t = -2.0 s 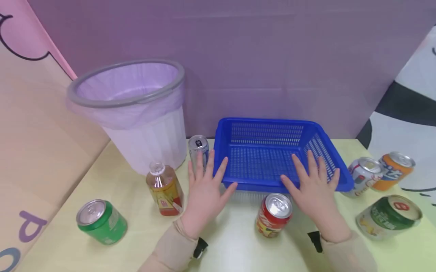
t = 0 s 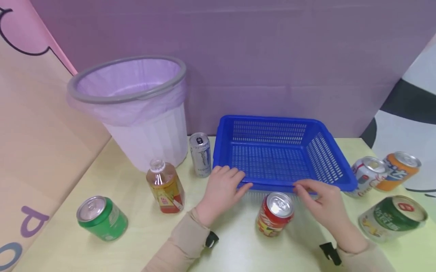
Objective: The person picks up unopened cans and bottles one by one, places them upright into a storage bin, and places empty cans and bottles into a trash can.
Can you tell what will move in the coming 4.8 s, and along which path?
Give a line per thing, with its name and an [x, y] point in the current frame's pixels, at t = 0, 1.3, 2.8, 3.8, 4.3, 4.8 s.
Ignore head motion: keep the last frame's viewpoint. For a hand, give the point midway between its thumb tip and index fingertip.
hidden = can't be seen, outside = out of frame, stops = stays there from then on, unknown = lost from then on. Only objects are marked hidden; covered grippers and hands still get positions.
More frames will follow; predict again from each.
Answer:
red cola can: [275, 215] [275, 214] [274, 216] [273, 216] [276, 215] [283, 210]
right hand: [297, 187] [270, 204] [267, 210] [266, 211] [268, 209] [277, 205]

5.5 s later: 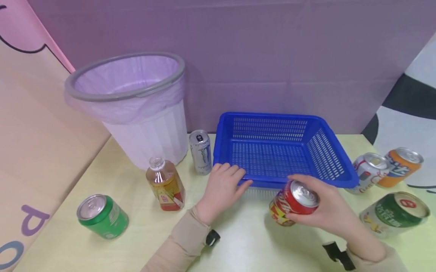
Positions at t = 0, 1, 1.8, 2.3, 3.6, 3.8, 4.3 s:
red cola can: [294, 203] [305, 194] [311, 163] [308, 153] [306, 139] [307, 137] [304, 131]
right hand: [288, 197] [302, 186] [309, 153] [304, 143] [300, 129] [301, 126] [297, 121]

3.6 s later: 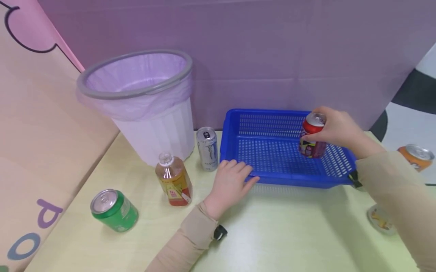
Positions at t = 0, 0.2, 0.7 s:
right hand: [307, 126] [308, 124] [304, 118]

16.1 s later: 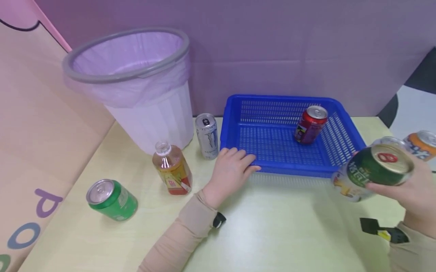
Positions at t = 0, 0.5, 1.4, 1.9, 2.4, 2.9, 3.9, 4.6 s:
tall green and white can: [371, 173] [358, 169] [337, 162] [331, 151] [331, 137] [326, 135] [319, 142] [318, 144]
right hand: [369, 165] [356, 162] [335, 155] [330, 141] [332, 126] [326, 124] [317, 134] [316, 138]

